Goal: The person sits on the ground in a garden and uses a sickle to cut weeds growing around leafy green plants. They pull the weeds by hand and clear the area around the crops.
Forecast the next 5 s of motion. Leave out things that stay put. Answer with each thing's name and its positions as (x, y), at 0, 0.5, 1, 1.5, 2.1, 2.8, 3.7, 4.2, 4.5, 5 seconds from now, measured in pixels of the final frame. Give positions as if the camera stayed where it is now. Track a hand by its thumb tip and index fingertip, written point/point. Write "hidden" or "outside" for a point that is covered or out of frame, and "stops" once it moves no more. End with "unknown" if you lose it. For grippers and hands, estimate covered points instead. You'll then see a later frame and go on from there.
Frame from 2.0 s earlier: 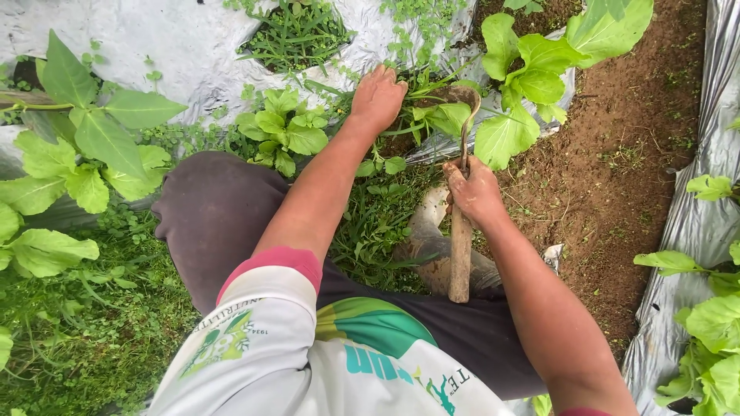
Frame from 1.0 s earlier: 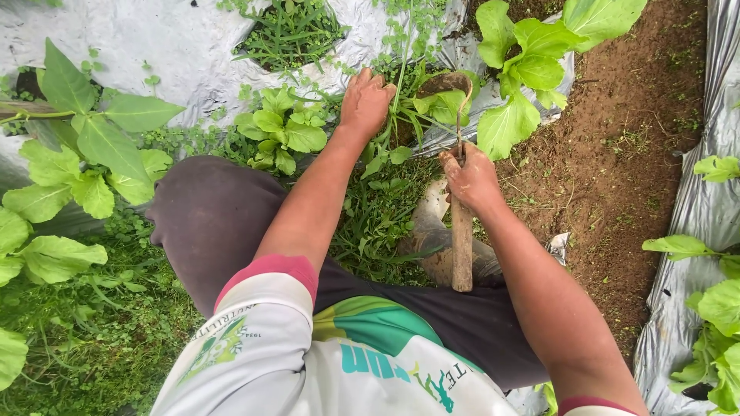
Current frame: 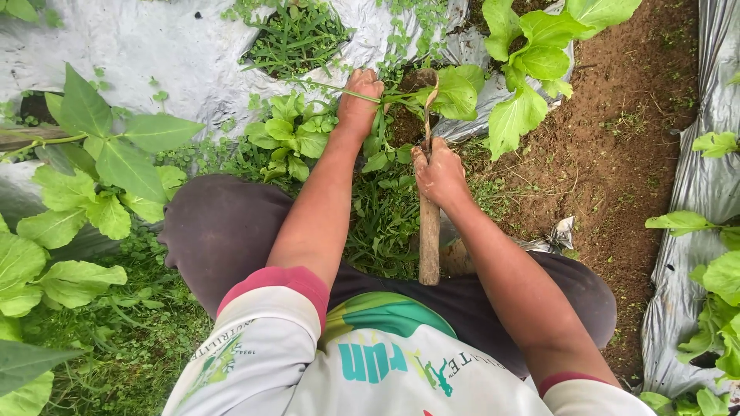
sickle with wooden handle: (429, 168) (427, 162) (428, 159) (429, 163) (451, 180) (428, 208) (423, 213) (441, 194) (494, 184) (412, 177)
long-bladed grass weed tuft: (386, 99) (388, 105) (390, 105) (387, 103) (396, 125) (362, 129) (360, 133) (366, 131) (417, 228) hidden
left hand: (380, 86)/(383, 84) (378, 87)/(378, 86) (378, 88)/(376, 81) (375, 84)/(376, 78) (375, 123)/(383, 119) (365, 147)/(355, 155) (367, 149)/(354, 158) (371, 144)/(360, 153) (411, 250)/(399, 240) (396, 176)/(373, 158)
right hand: (421, 154)/(424, 156) (415, 144)/(423, 147) (418, 144)/(425, 145) (419, 145)/(424, 146) (441, 166)/(444, 161) (412, 198)/(412, 193) (407, 196)/(409, 191) (429, 183)/(431, 173) (473, 172)/(481, 157) (410, 199)/(417, 148)

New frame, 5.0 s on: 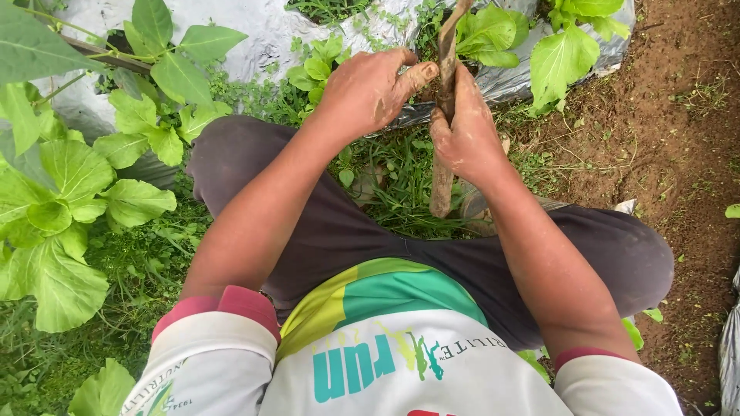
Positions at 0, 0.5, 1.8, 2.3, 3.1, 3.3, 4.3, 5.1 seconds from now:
sickle with wooden handle: (446, 87) (356, 70) (311, 23) (315, 29) (321, 30) (322, 29) (325, 27) (326, 25)
left hand: (429, 73)/(408, 68) (357, 33)/(340, 64) outside outside outside/(304, 2) outside/(303, 1) outside outside
right hand: (443, 115)/(453, 59) (356, 107)/(365, 54) (391, 93)/(391, 78) (387, 108)/(384, 99) (382, 104)/(379, 104) (389, 101)/(387, 100) (378, 111)/(384, 102) (378, 107)/(383, 110)

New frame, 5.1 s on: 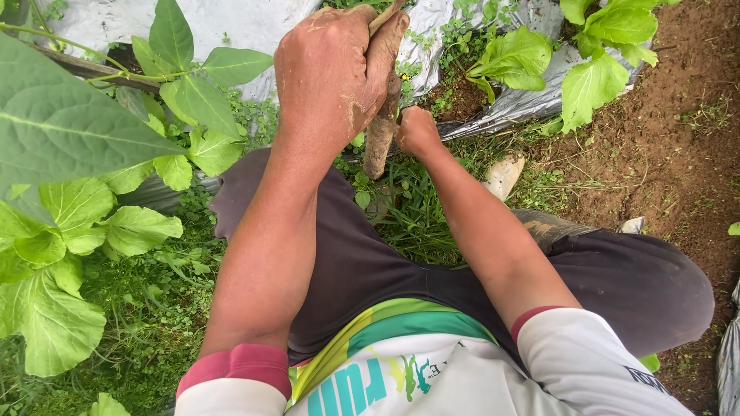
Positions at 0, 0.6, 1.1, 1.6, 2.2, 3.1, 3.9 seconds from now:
small leafy weed sprig: hidden hidden hidden (412, 83) (409, 76) (415, 79) (427, 59)
left hand: (396, 22)/(373, 40) (398, 22)/(378, 32) (399, 23)/(394, 4) (395, 27)/(369, 51) (395, 29)/(371, 46) stops
right hand: (396, 130)/(402, 133) (410, 116)/(410, 107) (413, 126)/(423, 126) (440, 99)/(440, 93) (416, 99)/(409, 65) (433, 94)/(417, 73) (423, 75)/(424, 68)

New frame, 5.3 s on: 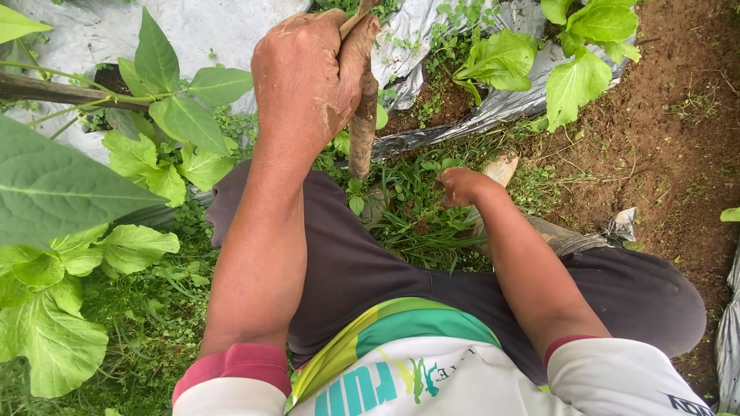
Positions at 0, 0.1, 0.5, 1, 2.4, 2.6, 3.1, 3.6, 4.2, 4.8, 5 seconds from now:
sickle with wooden handle: (367, 79) (373, 80) (370, 83) (369, 80) (370, 83) (372, 84) (383, 91) stops
small green weed seedlings: (429, 110) (429, 110) (429, 110) (429, 110) (429, 110) (429, 110) (429, 110) (427, 112) (437, 104) (448, 133) hidden
left hand: (369, 23)/(349, 45) (376, 26)/(353, 51) (371, 31)/(354, 43) (374, 30)/(352, 41) (375, 33)/(353, 48) (379, 31)/(354, 52) (391, 38)/(369, 48) stops
right hand: (454, 201)/(439, 190) (423, 168)/(419, 162) (398, 92)/(398, 79) (410, 97)/(415, 94) (427, 118)/(426, 117) (450, 171)/(438, 165) (434, 98)/(422, 107) (415, 121)/(428, 103) (436, 120)/(448, 96) (447, 135)/(445, 132) (448, 182)/(441, 169)

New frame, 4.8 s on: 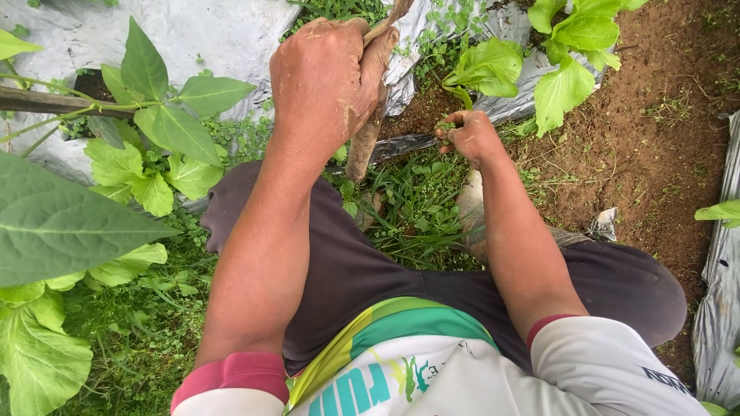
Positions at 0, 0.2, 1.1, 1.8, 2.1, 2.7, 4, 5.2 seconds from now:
sickle with wooden handle: (377, 88) (375, 88) (370, 142) (348, 148) (374, 129) (473, 105) (446, 76) (468, 64)
left hand: (386, 34)/(360, 45) (387, 34)/(361, 43) (359, 88)/(348, 95) (330, 104)/(319, 135) (370, 92)/(362, 123) (478, 41)/(464, 61) (324, 35)/outside outside
right hand: (439, 130)/(436, 127) (440, 176)/(432, 164) (428, 185)/(424, 189) (426, 160)/(418, 138) (461, 160)/(449, 130) (484, 130)/(484, 71) (448, 98)/(447, 64) (469, 71)/(463, 47)

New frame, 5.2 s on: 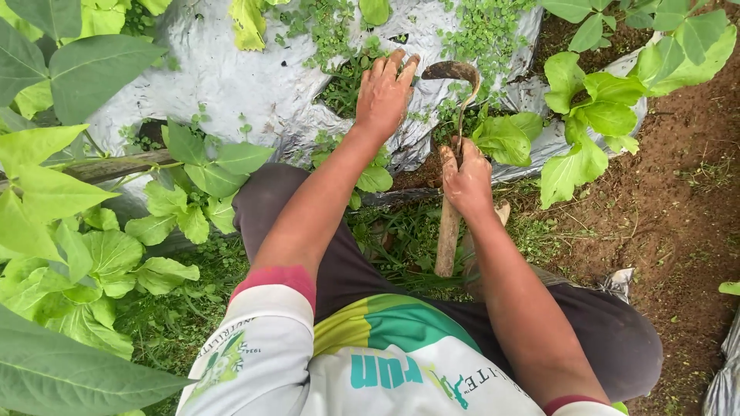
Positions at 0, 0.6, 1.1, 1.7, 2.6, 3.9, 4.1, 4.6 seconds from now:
sickle with wooden handle: (456, 159) (444, 153) (440, 153) (440, 154) (442, 156) (442, 156) (442, 160) (443, 166)
left hand: (403, 86)/(413, 58) (395, 83)/(398, 80) (402, 91)/(397, 76) (396, 87)/(395, 82) (398, 90)/(394, 83) (393, 97)/(393, 85) (389, 98)/(391, 82) (389, 97)/(397, 83)
right hand: (456, 167)/(454, 144) (436, 153)/(451, 135) (433, 155)/(446, 135) (431, 156)/(442, 139) (434, 157)/(446, 137) (434, 153)/(441, 142) (436, 160)/(448, 138) (441, 168)/(451, 139)

